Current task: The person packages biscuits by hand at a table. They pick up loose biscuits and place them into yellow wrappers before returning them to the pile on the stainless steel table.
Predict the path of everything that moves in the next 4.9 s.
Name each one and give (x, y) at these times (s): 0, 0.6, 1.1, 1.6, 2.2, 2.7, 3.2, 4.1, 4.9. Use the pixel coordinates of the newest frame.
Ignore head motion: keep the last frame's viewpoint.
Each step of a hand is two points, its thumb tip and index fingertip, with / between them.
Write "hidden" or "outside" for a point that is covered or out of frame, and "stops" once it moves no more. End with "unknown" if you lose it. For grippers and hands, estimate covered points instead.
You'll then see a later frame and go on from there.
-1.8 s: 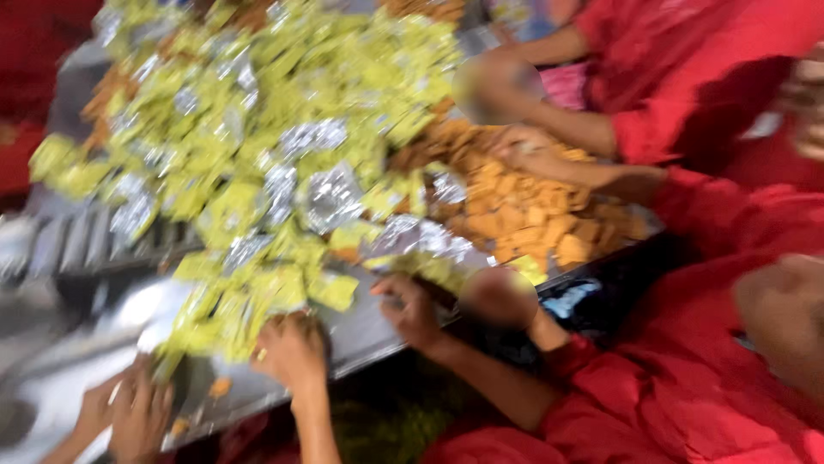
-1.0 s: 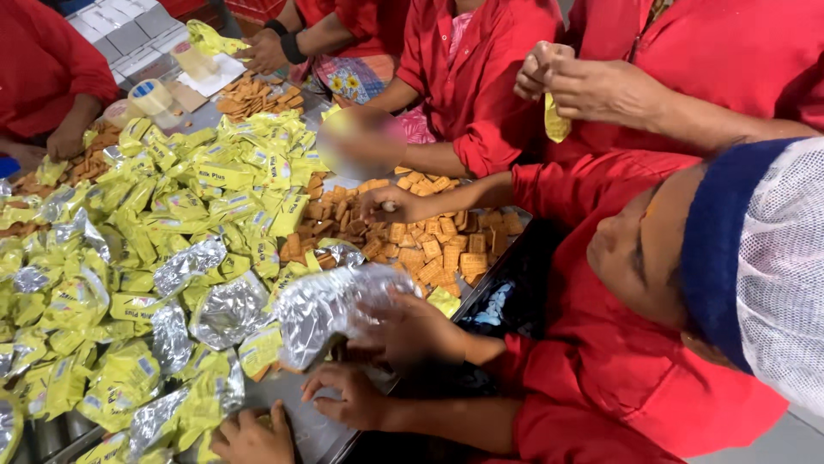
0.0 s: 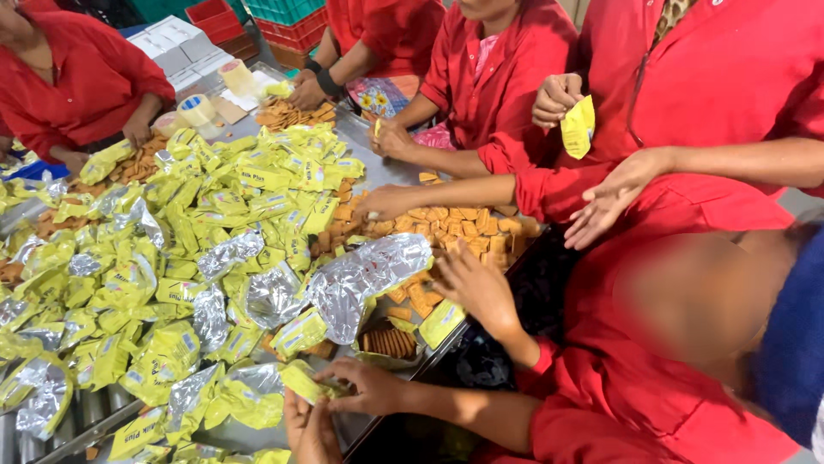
small yellow biscuit packet: (304, 383) (309, 402) (311, 395) (307, 388) (312, 405) (322, 406) (314, 411) (302, 398) (306, 406)
left hand: (322, 401)/(292, 380) (316, 397)/(300, 383) (305, 392)/(301, 378) (290, 400)/(292, 391) (284, 399)/(285, 390) (299, 395)/(302, 391) (288, 405)/(284, 394) (289, 405)/(292, 406) (278, 412)/(287, 406)
right hand: (330, 410)/(318, 379) (333, 423)/(322, 387) (333, 423)/(323, 387) (325, 397)/(324, 382) (322, 392)/(321, 378) (323, 388)/(319, 380) (323, 418)/(311, 394) (324, 407)/(310, 378) (330, 408)/(316, 385)

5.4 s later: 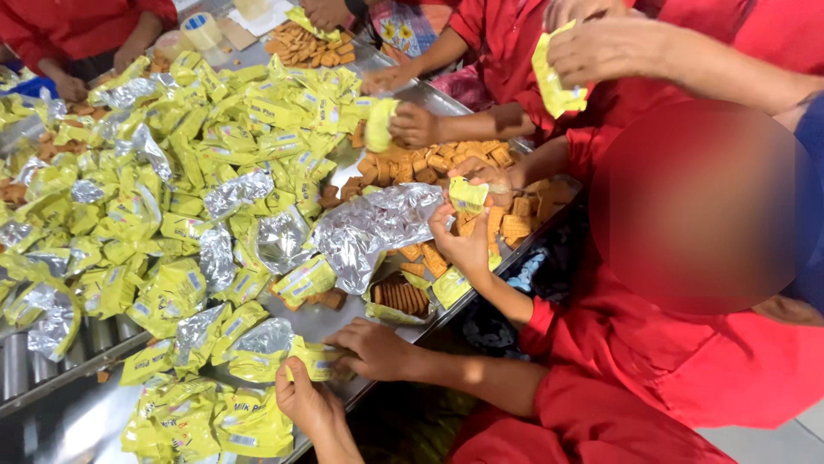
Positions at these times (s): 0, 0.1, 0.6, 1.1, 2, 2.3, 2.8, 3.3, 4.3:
small yellow biscuit packet: (317, 360) (316, 358) (326, 361) (333, 358) (339, 363) (338, 352) (334, 364) (337, 361) (333, 343)
left hand: (289, 362)/(297, 359) (291, 363)/(298, 359) (300, 363)/(305, 361) (306, 357)/(308, 352) (305, 359)/(305, 354) (305, 350)/(305, 346) (306, 360)/(307, 357) (310, 359)/(310, 353) (314, 346)/(322, 334)
right hand: (340, 366)/(327, 342) (340, 367)/(328, 342) (331, 363)/(326, 345) (336, 361)/(323, 341) (398, 269)/(397, 256) (384, 289)/(389, 291) (331, 353)/(353, 354) (328, 361)/(322, 334) (335, 372)/(333, 329)

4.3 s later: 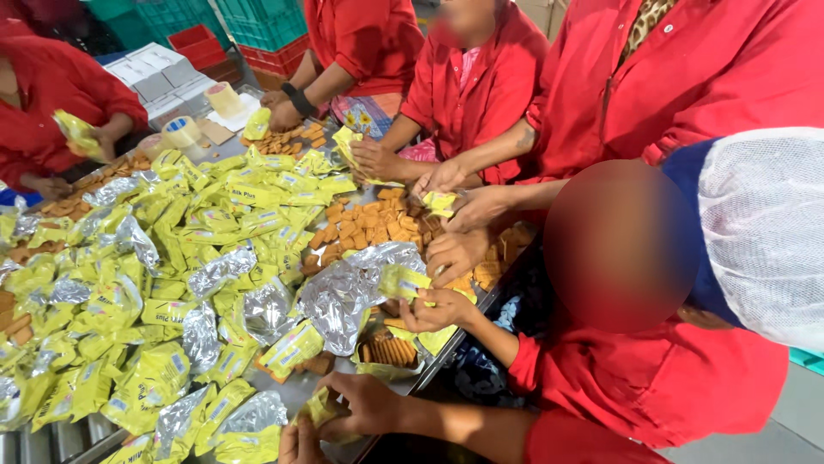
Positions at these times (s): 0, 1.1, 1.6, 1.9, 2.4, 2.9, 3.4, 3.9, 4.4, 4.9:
small yellow biscuit packet: (322, 410) (311, 419) (316, 406) (307, 409) (307, 403) (297, 399) (292, 399) (289, 406) (302, 393) (302, 393)
left hand: (302, 418)/(310, 405) (306, 426)/(300, 425) (303, 414)/(298, 414) (312, 414)/(294, 412) (336, 411)/(307, 404) (317, 418)/(307, 407) (316, 415)/(308, 416) (314, 416)/(310, 421) (316, 417)/(312, 420) (316, 412)/(313, 413)
right hand: (326, 436)/(321, 392) (335, 416)/(329, 409) (332, 426)/(325, 416) (331, 412)/(330, 403) (330, 405)/(332, 399) (324, 410)/(321, 401) (321, 417)/(320, 409) (320, 411)/(322, 407) (325, 416)/(325, 410) (324, 408)/(325, 402)

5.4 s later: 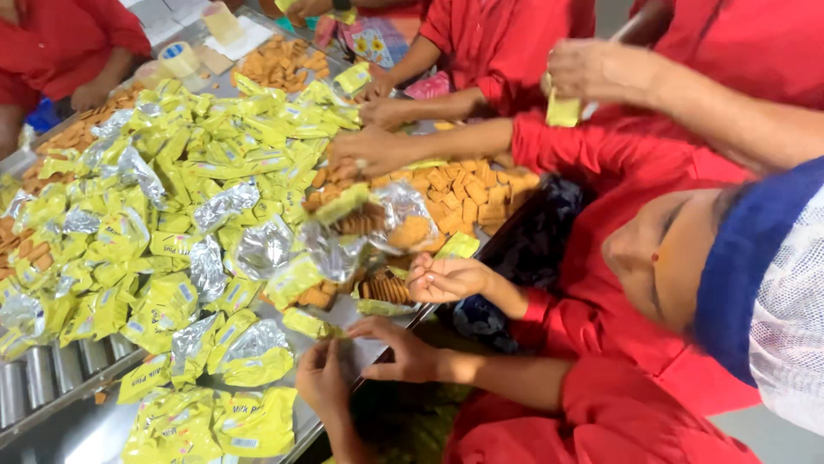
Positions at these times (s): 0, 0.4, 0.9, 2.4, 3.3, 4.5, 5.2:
long strip of yellow wrappers: hidden hidden hidden (287, 310) (287, 310) (287, 310) (266, 342)
left hand: (334, 342)/(333, 342) (334, 340)/(332, 342) (338, 348)/(335, 350) (354, 351)/(351, 349) (340, 347)/(332, 339) (377, 381)/(373, 387) (430, 438)/(431, 437)
right hand: (366, 375)/(352, 337) (378, 334)/(363, 295) (403, 304)/(383, 281) (461, 209)/(410, 189) (329, 365)/(315, 360) (324, 335)/(317, 327) (312, 354)/(308, 354)

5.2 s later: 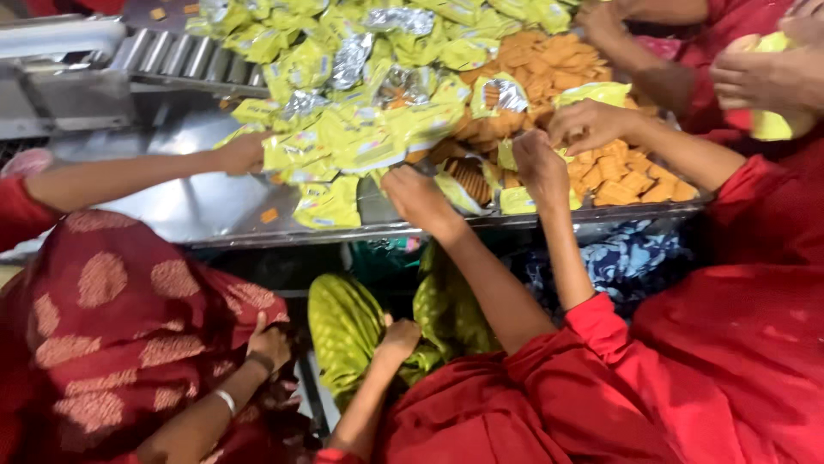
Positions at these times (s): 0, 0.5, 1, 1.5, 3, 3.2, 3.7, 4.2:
long strip of yellow wrappers: (380, 135) (367, 132) (364, 139) (353, 140) (376, 162) (401, 150) (416, 124) (408, 95)
left hand: (418, 328)/(418, 329) (451, 363)/(444, 361) (453, 359)/(452, 362) (429, 361)/(430, 368) (396, 258)/(388, 231) (396, 235)/(384, 206) (413, 193)/(410, 172) (408, 185)/(405, 167)
right hand: (388, 189)/(386, 186) (384, 186)/(381, 179) (386, 186)/(383, 180) (387, 187)/(386, 182) (513, 165)/(515, 156) (544, 169)/(550, 155) (564, 162)/(551, 150) (568, 144)/(551, 132)

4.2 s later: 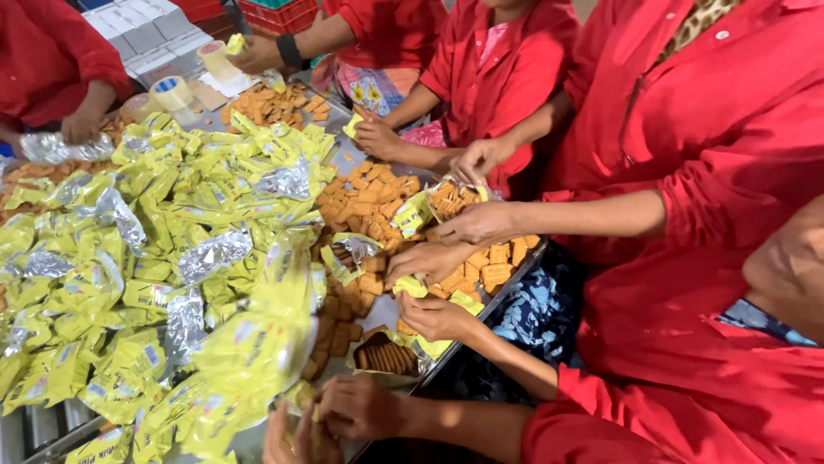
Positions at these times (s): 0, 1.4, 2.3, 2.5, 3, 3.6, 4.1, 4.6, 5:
small yellow biscuit packet: (301, 397) (285, 398) (292, 398) (296, 398) (313, 396) (297, 417) (312, 412) (317, 389) (308, 394)
long strip of yellow wrappers: (264, 342) (296, 328) stops
left hand: (318, 418)/(304, 409) (313, 414)/(307, 413) (318, 418)/(314, 418) (321, 417)/(318, 417) (317, 418)/(313, 415) (289, 418)/(286, 402) (295, 419)/(296, 423) (327, 404)/(329, 401) (320, 411)/(320, 395)
right hand: (420, 290)/(402, 290) (321, 410)/(318, 399) (325, 410)/(327, 401) (327, 405)/(329, 397) (413, 329)/(402, 326) (407, 318)/(401, 324) (398, 353)/(389, 345) (312, 401)/(315, 374) (304, 417)/(305, 375)

